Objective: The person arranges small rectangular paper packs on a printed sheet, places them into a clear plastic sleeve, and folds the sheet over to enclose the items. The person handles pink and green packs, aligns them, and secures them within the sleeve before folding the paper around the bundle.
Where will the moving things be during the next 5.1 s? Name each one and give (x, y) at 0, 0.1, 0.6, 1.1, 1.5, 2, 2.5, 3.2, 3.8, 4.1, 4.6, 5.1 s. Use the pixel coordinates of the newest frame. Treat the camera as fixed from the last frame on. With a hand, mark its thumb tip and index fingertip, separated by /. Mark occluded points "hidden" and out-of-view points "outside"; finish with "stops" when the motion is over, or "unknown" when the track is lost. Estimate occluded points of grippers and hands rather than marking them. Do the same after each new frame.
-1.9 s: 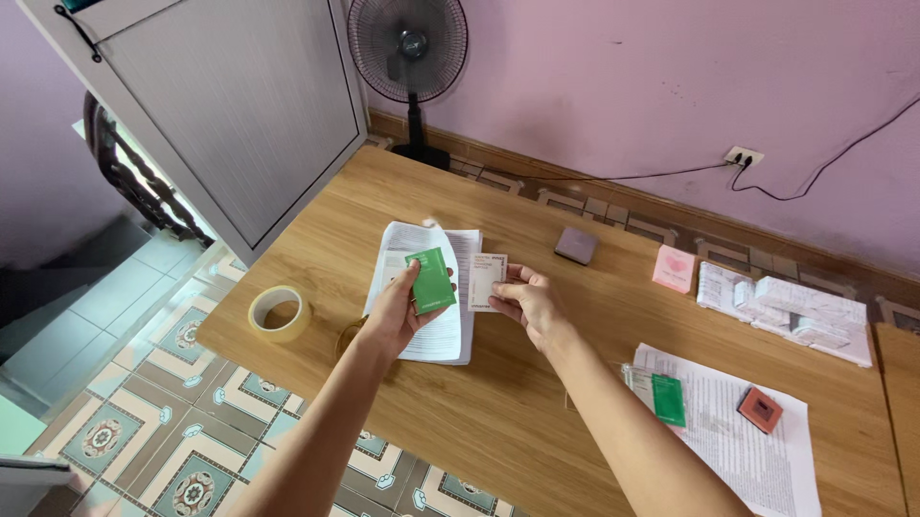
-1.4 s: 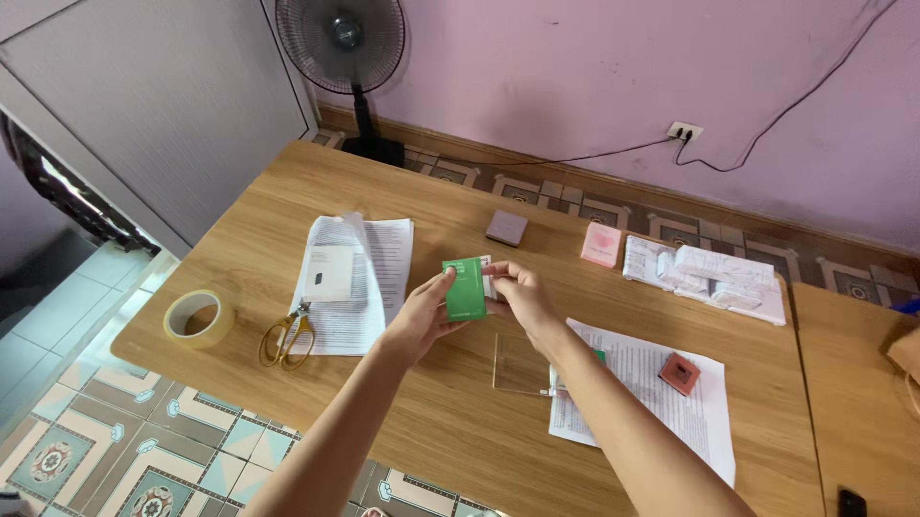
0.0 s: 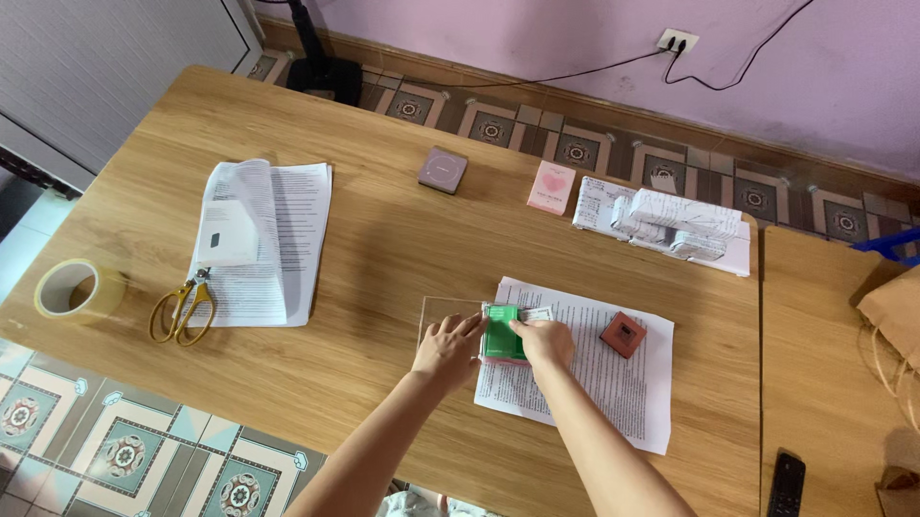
white paper pack: (536, 319) (535, 318) (538, 318) (547, 325) (526, 330) (525, 327) (525, 326) (520, 331) (523, 332) stops
left hand: (479, 363)/(486, 316) (479, 363)/(490, 319) (485, 375)/(509, 337) (495, 365)/(500, 331) (493, 358)/(497, 324) (495, 354)/(505, 325) (492, 354)/(505, 325) (498, 360)/(504, 320) (504, 336)/(502, 307) (326, 292)/(375, 270) (365, 309)/(384, 306) (402, 313)/(413, 314)
right hand: (511, 324)/(520, 330) (510, 324)/(519, 329) (512, 325)/(519, 330) (547, 325)/(547, 318) (528, 324)/(542, 309) (527, 345)/(527, 324) (519, 356)/(517, 337) (519, 356)/(520, 335) (527, 325)/(527, 326) (652, 302)/(593, 283) (583, 312)/(562, 312) (555, 336)/(546, 333)

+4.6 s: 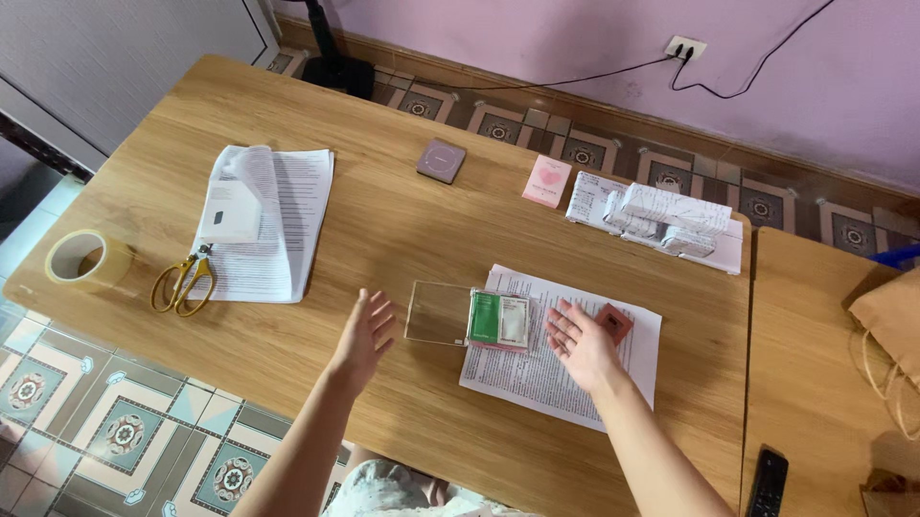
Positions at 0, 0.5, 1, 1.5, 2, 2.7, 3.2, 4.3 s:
green paper pack: (484, 316) (484, 316) (484, 316) (492, 323) (488, 327) (437, 264) (469, 230) (623, 267)
white paper pack: (513, 320) (513, 320) (513, 320) (520, 325) (516, 328) (467, 274) (503, 248) (672, 322)
clear plastic hinged case: (497, 320) (504, 330) (504, 327) (505, 326) (503, 332) (458, 276) (499, 248) (665, 301)
left hand: (363, 292)/(383, 293) (400, 300)/(411, 303) (452, 290)/(471, 294) (469, 302)/(472, 304) (479, 320)/(483, 323) (434, 264)/(444, 265) (472, 226)/(479, 232) (634, 238)/(639, 259)
right hand: (576, 304)/(556, 305) (549, 328)/(540, 326) (524, 306)/(511, 315) (533, 321)/(536, 311) (531, 332)/(536, 320) (493, 284)/(495, 277) (532, 264)/(537, 254) (715, 358)/(733, 338)

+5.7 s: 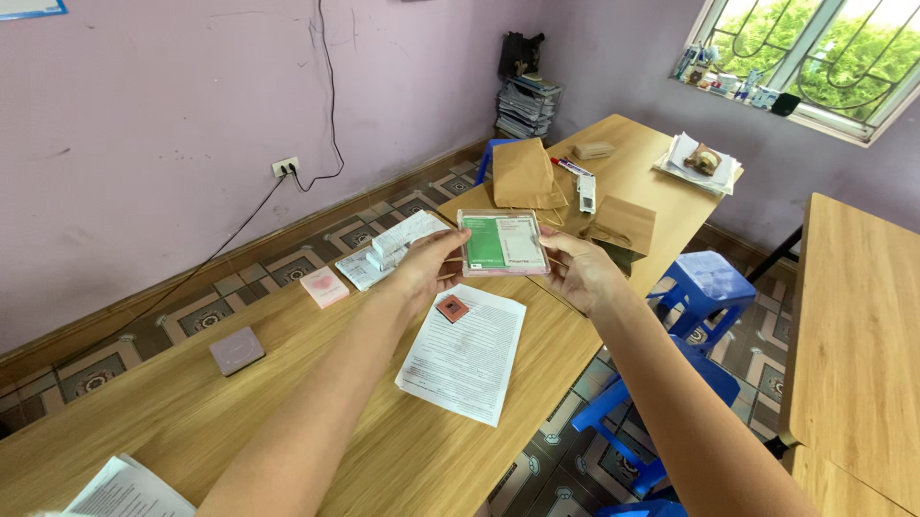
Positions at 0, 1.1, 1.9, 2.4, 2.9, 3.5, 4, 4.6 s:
green paper pack: (483, 243) (399, 271) (421, 287) (427, 287) (417, 330) (428, 350) stops
white paper pack: (520, 241) (434, 264) (446, 273) (449, 273) (438, 315) (444, 333) (447, 338) (451, 339)
clear plastic hinged case: (503, 243) (418, 268) (435, 281) (439, 281) (428, 321) (436, 341) (439, 345) (442, 347)
small red square box: (451, 307) (451, 307) (451, 307) (451, 307) (454, 310) (457, 313) (474, 292) (485, 273)
left hand: (468, 233)/(467, 243) (380, 262)/(386, 267) (440, 340)/(432, 336) (460, 402)/(442, 379) (402, 360)/(408, 375) (423, 349)/(420, 360) (424, 352)/(422, 362) (428, 355)/(421, 367)
right hand: (545, 237)/(538, 229) (457, 255)/(452, 254) (462, 262)/(455, 264) (463, 261)/(459, 265) (452, 305)/(446, 307) (471, 329)/(451, 300) (483, 308)/(475, 281) (459, 331)/(460, 341)

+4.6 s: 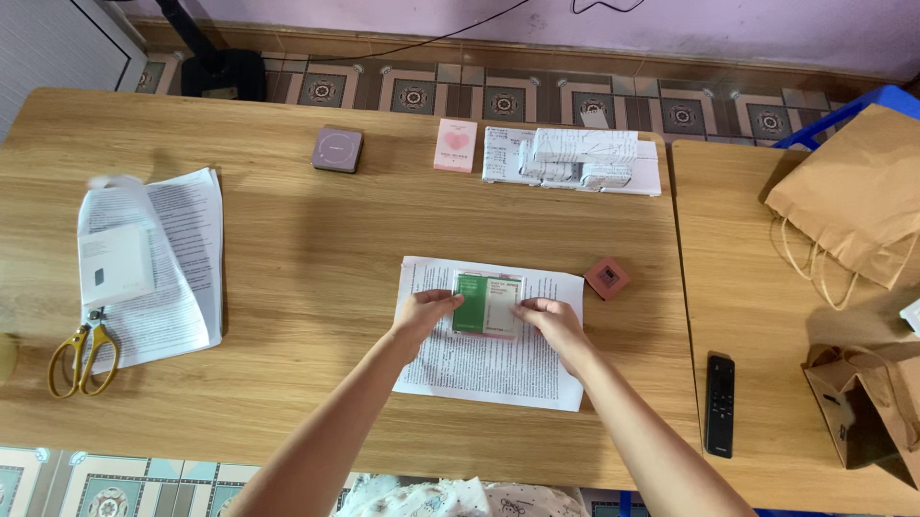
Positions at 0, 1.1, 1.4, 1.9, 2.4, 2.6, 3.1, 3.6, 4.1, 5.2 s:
green paper pack: (470, 303) (471, 316) stops
white paper pack: (502, 306) (501, 318) stops
clear plastic hinged case: (486, 304) (487, 318) stops
left hand: (461, 300)/(455, 301) (459, 312)/(451, 314) (458, 314)/(451, 315) (460, 317)/(453, 318) (459, 319)/(453, 316) (460, 319)/(453, 318) (460, 318)/(452, 318) (458, 317)/(453, 317) (463, 317)/(449, 321) (418, 305)/(398, 287)
right hand: (514, 308)/(512, 315) (521, 314)/(522, 322) (521, 317)/(522, 325) (524, 319)/(525, 326) (524, 318)/(524, 324) (523, 319)/(524, 325) (523, 319)/(524, 325) (521, 320)/(522, 324) (519, 321)/(523, 328) (599, 287)/(633, 264)

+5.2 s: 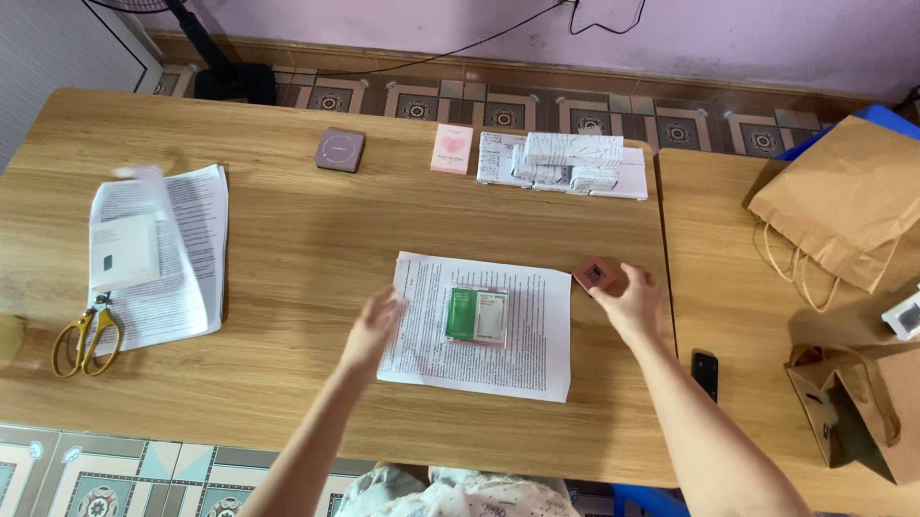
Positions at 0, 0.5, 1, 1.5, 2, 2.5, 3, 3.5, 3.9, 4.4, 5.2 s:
small red square box: (594, 274) (584, 264) (554, 235) (449, 183) (341, 149) (321, 156) (354, 153) (329, 148) stops
left hand: (408, 298)/(391, 282) (564, 286)/(554, 280) (547, 210)/(545, 216) (415, 163)/(438, 173) (309, 126)/(329, 142) (292, 135)/(309, 152) (327, 128)/(338, 147) (341, 155)/(343, 163) (440, 315)/(450, 271) (464, 359)/(473, 287) (461, 363)/(474, 289)
right hand: (590, 290)/(625, 268) (564, 279)/(604, 251) (584, 242)/(573, 238) (474, 181)/(463, 176) (362, 150)/(355, 148) (336, 156)/(337, 151) (369, 160)/(374, 153) (404, 165)/(396, 160) (493, 276)/(495, 262) (491, 363)/(500, 287) (490, 365)/(501, 293)

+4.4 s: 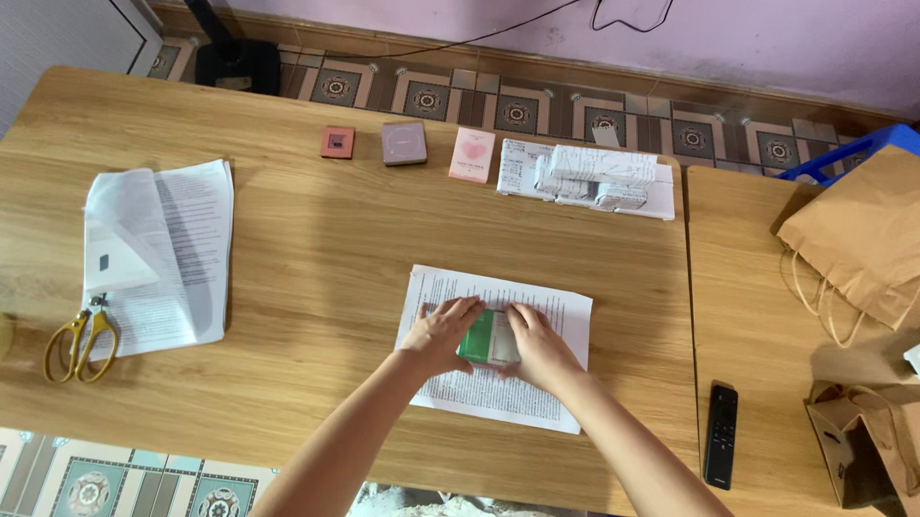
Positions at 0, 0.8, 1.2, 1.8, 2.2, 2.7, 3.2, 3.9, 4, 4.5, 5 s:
green paper pack: (476, 335) (478, 340) (494, 346) (509, 355) (509, 355) (509, 355) (509, 355) (509, 355) (509, 355) (509, 355) hidden
white paper pack: (503, 339) (504, 343) (511, 322) (516, 324) (516, 324) (516, 324) (516, 324) hidden hidden hidden hidden
clear plastic hinged case: (489, 339) (494, 341) (508, 331) (522, 344) (522, 344) (522, 344) (522, 344) (522, 344) (522, 344) (522, 344) hidden
printed paper sheet: (493, 348) (494, 352) (497, 347) (505, 348) (509, 352) (511, 351) (508, 367) stops
left hand: (468, 379)/(481, 303) (465, 384)/(482, 307) (501, 386)/(463, 329) (484, 374)/(509, 343) (487, 379)/(513, 346) (489, 370)/(514, 338) (493, 367)/(515, 334) (485, 362)/(500, 342) (476, 368)/(492, 347) (483, 360)/(501, 325) (488, 354)/(514, 328)
right hand: (497, 386)/(509, 305) (496, 388)/(511, 312) (543, 326)/(565, 285) (543, 290)/(552, 251) (540, 283)/(556, 256) (527, 276)/(538, 289) (523, 309)/(527, 317) (516, 348)/(509, 324) (515, 349)/(510, 325) (501, 371)/(509, 330) (515, 374)/(505, 355)

